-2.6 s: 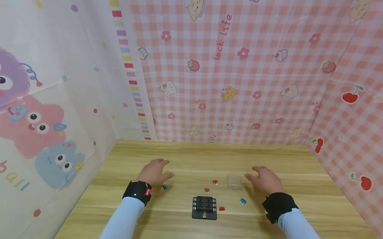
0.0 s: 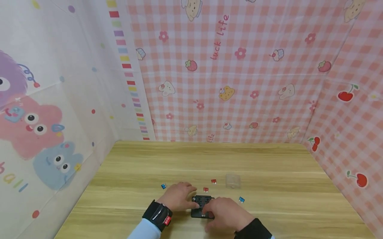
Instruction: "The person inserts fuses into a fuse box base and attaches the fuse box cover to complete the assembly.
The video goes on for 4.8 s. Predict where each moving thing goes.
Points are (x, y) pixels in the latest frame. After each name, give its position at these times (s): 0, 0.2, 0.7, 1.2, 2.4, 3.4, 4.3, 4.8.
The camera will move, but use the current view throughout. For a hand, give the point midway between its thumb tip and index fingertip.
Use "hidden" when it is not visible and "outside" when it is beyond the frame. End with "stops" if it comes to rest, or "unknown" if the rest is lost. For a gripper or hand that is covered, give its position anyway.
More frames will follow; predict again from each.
right hand: (202, 218) (200, 225) (199, 235) outside (201, 235) (210, 195) (208, 190) (207, 191)

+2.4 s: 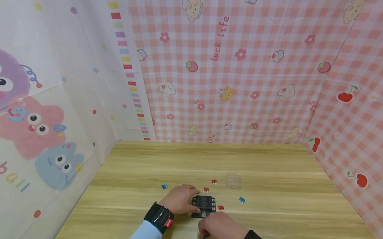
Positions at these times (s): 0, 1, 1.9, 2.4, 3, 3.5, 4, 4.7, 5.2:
right hand: (202, 235) (210, 195) (209, 190) (207, 191) (206, 192) stops

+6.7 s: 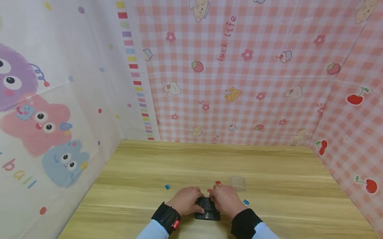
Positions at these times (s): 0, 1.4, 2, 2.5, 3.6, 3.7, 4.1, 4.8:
right hand: (210, 196) (209, 196) (210, 193) (221, 188) (222, 206) stops

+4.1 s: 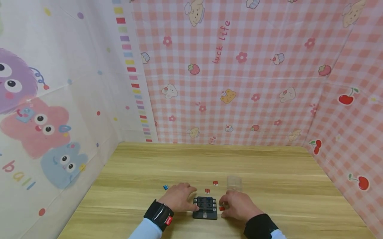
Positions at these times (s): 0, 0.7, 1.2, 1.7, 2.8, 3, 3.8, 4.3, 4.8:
red blade fuse: (222, 208) (222, 209) (221, 208) hidden hidden hidden hidden (220, 197) (215, 196)
right hand: (219, 207) (220, 207) (220, 206) (220, 205) (220, 202) (221, 202) (221, 197) (218, 194) (213, 192)

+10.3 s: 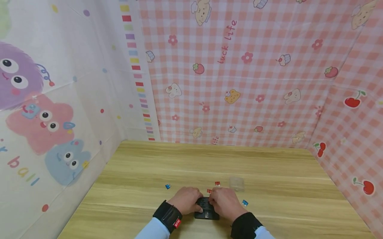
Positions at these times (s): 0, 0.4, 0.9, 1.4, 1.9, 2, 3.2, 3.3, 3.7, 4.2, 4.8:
left hand: (201, 202) (201, 202) (200, 202) (201, 202) (201, 202) (201, 202) (200, 201) (200, 201) (199, 200) (197, 200) (195, 193)
right hand: (209, 199) (209, 199) (209, 199) (210, 200) (210, 199) (210, 200) (212, 199) (212, 199) (218, 196) (221, 194) (230, 187)

